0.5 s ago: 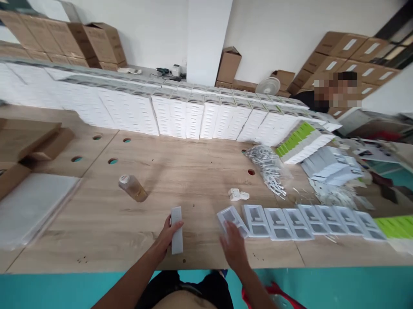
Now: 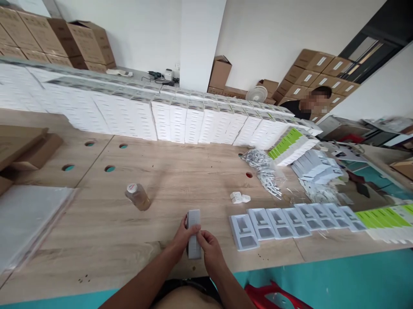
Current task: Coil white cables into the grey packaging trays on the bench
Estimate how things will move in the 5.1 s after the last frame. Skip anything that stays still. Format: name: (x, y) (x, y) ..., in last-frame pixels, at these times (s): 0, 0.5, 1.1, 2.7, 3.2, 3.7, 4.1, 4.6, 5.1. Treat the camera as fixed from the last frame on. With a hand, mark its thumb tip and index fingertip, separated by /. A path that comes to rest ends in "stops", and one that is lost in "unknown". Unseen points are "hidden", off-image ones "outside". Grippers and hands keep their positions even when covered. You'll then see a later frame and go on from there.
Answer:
grey packaging tray: hidden hidden (185, 231) (203, 232) stops
grey packaging tray: (194, 233) (178, 233) (154, 236) (151, 225) (150, 230) (149, 235) (149, 239) stops
white charger plug: (236, 197) (236, 197) (236, 197) (236, 197) (241, 194) (214, 204) (189, 214) (151, 229) (151, 227)
white charger plug: (246, 198) (246, 198) (246, 198) (246, 198) (247, 194) (242, 195) (234, 251) (144, 300) (153, 269)
left hand: (200, 224)/(192, 212) (182, 222)/(175, 216) (163, 224)/(147, 218) (175, 232)/(168, 216) (248, 197)/(248, 184) (255, 195)/(250, 194) (245, 253)/(236, 243) (147, 278)/(148, 257) (152, 284)/(149, 235)
right hand: (198, 233)/(195, 238) (206, 243)/(207, 231) (192, 230)/(192, 234) (216, 275)/(215, 257) unknown

